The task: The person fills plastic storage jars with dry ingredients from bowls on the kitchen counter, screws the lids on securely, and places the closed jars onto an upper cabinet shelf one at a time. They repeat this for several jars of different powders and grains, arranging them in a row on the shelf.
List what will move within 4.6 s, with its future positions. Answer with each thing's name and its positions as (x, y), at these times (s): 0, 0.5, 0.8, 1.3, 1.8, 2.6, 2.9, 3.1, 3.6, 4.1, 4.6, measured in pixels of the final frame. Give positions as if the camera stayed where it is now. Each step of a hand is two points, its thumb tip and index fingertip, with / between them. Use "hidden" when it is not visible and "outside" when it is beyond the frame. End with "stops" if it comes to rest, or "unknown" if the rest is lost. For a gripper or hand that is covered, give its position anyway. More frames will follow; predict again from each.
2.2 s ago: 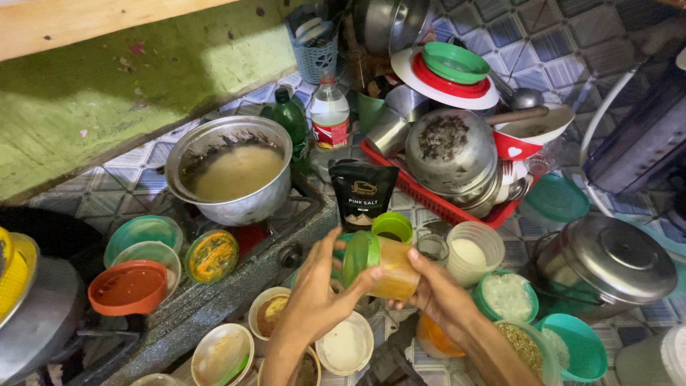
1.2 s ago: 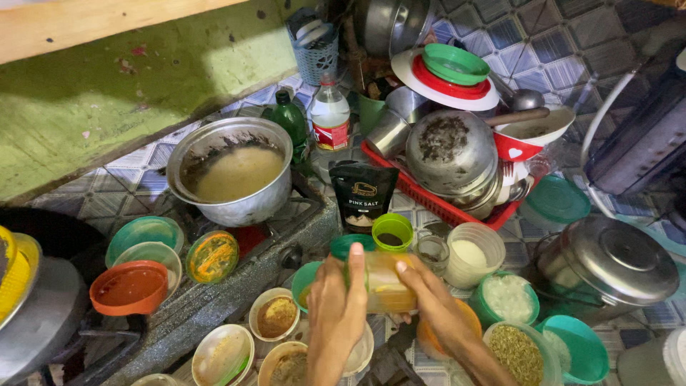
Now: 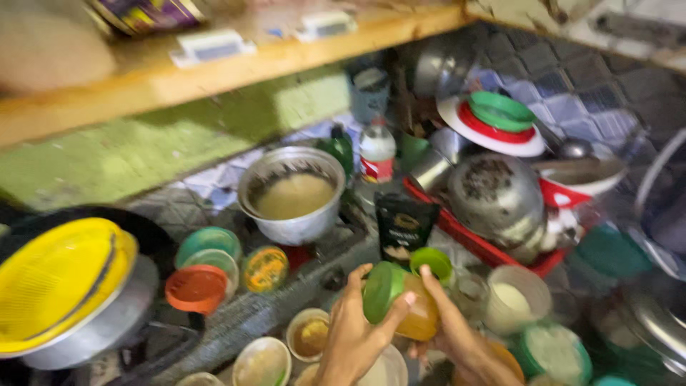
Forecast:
green-lidded jar of yellow powder: (402, 303) (396, 148) outside outside (167, 22) (160, 26) stops
translucent olive-green lid: (265, 269) (265, 269) (265, 269) (265, 269) (265, 269) (265, 269) (265, 269) (265, 269) (311, 274) (407, 300) (524, 318)
left hand: (407, 300)/(373, 263) (368, 116)/(317, 73) outside outside outside (214, 186)/(186, 170) (265, 277)/(258, 264) (284, 297)/(275, 288) (313, 293)/(307, 290) (397, 327)/(393, 308) (470, 357)/(456, 322)
right hand: (425, 271)/(392, 302) (395, 178)/(398, 101) outside outside (167, 24)/outside (308, 136)/(305, 83) (318, 229)/(316, 221) (313, 272)/(313, 272) (342, 308)/(341, 285) (409, 301)/(403, 286) (530, 319)/(527, 304)

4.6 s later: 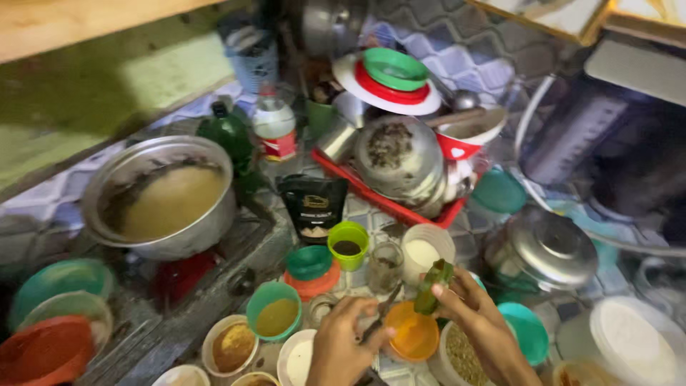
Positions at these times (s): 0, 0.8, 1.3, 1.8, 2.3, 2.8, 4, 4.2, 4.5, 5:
translucent olive-green lid: (433, 287) (420, 310) (347, 325) (343, 340) (343, 332) (385, 314) outside outside outside outside
clear jar of chili flakes: (584, 376) (584, 376) (584, 376) (584, 376) (584, 376) (584, 376) (584, 376) outside outside (642, 368)
left hand: (391, 335)/(375, 302) (397, 343)/(387, 309) (284, 349)/(276, 335) (264, 330)/(248, 342) (270, 332)/(257, 329) (315, 305)/(302, 305) (566, 369)/(561, 364) (562, 358)/(563, 360) (577, 374)/(572, 361) (605, 347)/(592, 333)
right hand: (438, 287)/(436, 267) (431, 305)/(431, 283) (359, 310)/(366, 291) (345, 324)/(351, 305) (348, 322)/(353, 300) (393, 312)/(394, 280) outside outside outside outside/(679, 346)

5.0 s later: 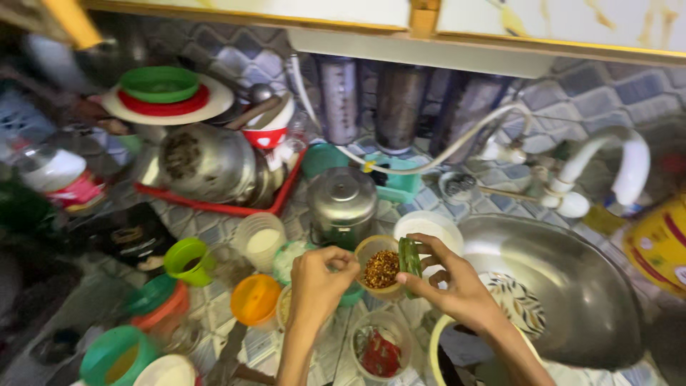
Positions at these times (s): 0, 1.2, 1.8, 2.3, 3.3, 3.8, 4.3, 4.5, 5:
translucent olive-green lid: (409, 265) (155, 287) (108, 300) (84, 288) (58, 347) (63, 353) (90, 340) (94, 341) (76, 347)
clear jar of chili flakes: (379, 267) (135, 313) (109, 324) (83, 321) (77, 346) (86, 347) (113, 334) (149, 326) (160, 324)
left hand: (355, 263)/(351, 256) (174, 323)/(131, 282) (147, 325)/(108, 285) (105, 317)/(93, 286) (60, 365)/(36, 321) (55, 383)/(23, 320) (75, 346)/(84, 322) (97, 341)/(92, 316) (94, 374)/(65, 311)
right hand: (404, 279)/(409, 239) (143, 318)/(155, 241) (95, 342)/(96, 261) (137, 339)/(137, 261) outside/(101, 303) (116, 385)/(116, 308) (119, 366)/(129, 287) (157, 303)/(163, 288) (167, 280)/(164, 317)

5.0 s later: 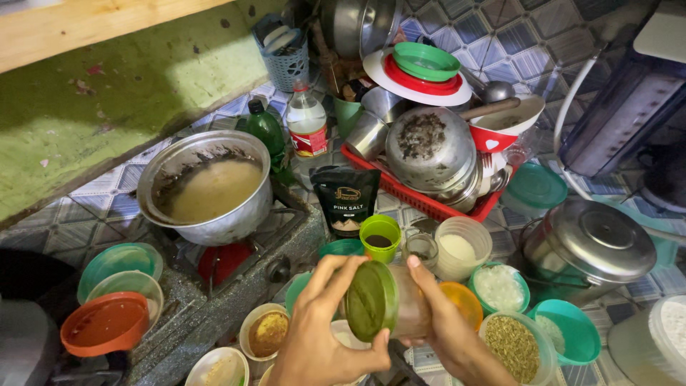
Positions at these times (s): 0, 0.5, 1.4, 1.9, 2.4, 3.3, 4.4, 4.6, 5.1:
translucent olive-green lid: (371, 301) (360, 293) (340, 245) (345, 299) (342, 337) (328, 378) (240, 69) outside outside
clear jar of chili flakes: (403, 303) (391, 292) (363, 272) (381, 297) (375, 322) (358, 350) (282, 127) outside outside
left hand: (383, 337)/(366, 261) (362, 284)/(353, 261) (342, 236)/(329, 240) (320, 218)/(327, 249) (303, 232)/(316, 282) (326, 268)/(327, 310) (108, 120)/(168, 99) outside outside
right hand: (416, 261)/(391, 293) (411, 262)/(391, 272) (364, 307)/(366, 223) (384, 333)/(351, 248) (381, 366)/(348, 279) outside/(329, 298) (264, 169)/(284, 64) (201, 6)/outside outside

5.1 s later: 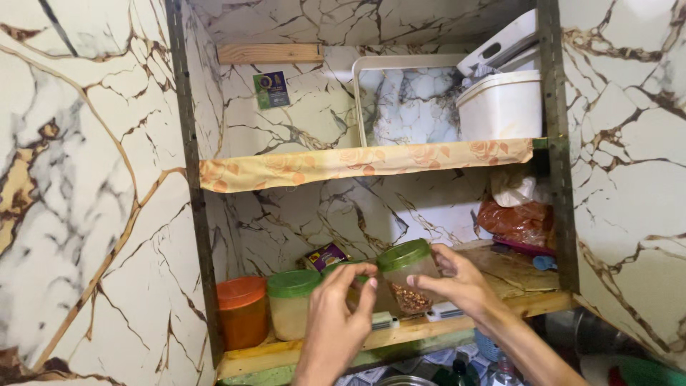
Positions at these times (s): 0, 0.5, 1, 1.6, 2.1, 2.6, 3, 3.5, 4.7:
clear jar of chili flakes: (412, 284) (401, 290) (403, 291) (397, 291) (397, 291) (397, 291) (397, 291) (397, 291) hidden
strip of purple sachets: (326, 257) (326, 257) (326, 257) (326, 257) (325, 257) (379, 236) (497, 227) (494, 234) hidden
left hand: (369, 285)/(371, 272) (356, 290)/(345, 273) (358, 287)/(346, 272) (317, 236)/(310, 230) (308, 260)/(310, 265) (344, 225)/(358, 229) (458, 199)/(455, 195) (479, 218)/(469, 215) outside
right hand: (409, 282)/(425, 245) (400, 291)/(407, 259) (405, 296)/(423, 249) (356, 238)/(365, 234) (327, 259)/(339, 257) (377, 222)/(381, 217) (489, 202)/(496, 186) (482, 227)/(492, 217) outside

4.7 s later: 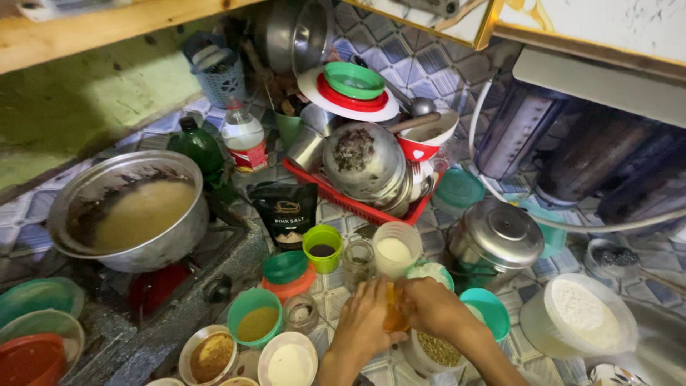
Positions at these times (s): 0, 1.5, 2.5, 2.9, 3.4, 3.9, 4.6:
orange plastic jar with orange lid: (396, 309) (341, 329) (351, 324) (357, 326) (351, 308) (351, 278) (354, 289)
left hand: (403, 340)/(385, 277) (326, 318)/(315, 290) (347, 348)/(308, 280) (335, 335)/(311, 288) (307, 306)/(304, 286) (300, 284)/(312, 290) (371, 298)/(331, 274)
right hand: (407, 309)/(401, 296) (339, 374)/(330, 297) (365, 288)/(348, 303) (371, 295)/(361, 299) (354, 285)/(353, 280) (358, 265)/(362, 257) (378, 292)/(378, 276)

